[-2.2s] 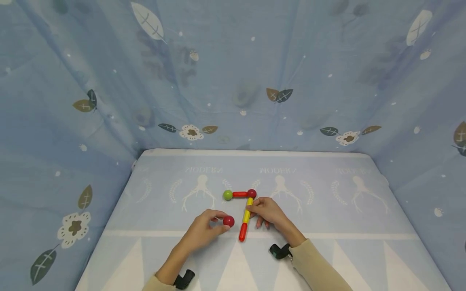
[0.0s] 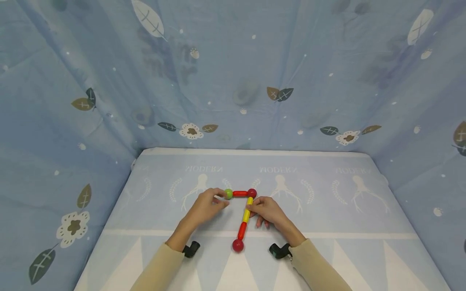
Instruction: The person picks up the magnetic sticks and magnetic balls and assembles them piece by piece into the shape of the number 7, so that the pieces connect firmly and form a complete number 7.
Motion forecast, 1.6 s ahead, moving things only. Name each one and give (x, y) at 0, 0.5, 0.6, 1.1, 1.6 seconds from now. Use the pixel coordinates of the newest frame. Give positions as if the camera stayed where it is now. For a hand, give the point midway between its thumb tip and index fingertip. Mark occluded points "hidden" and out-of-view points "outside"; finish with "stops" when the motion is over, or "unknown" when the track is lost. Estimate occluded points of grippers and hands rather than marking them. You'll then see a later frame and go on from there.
red magnetic ball: (238, 246) (238, 246) (238, 246) (242, 239) (245, 226)
7-shaped magnetic stick and ball assembly: (249, 205) (249, 204) (249, 204) (252, 199) (253, 190)
left hand: (226, 201) (229, 193) (228, 193) (232, 188) (233, 179)
right hand: (247, 208) (247, 208) (247, 208) (250, 202) (252, 192)

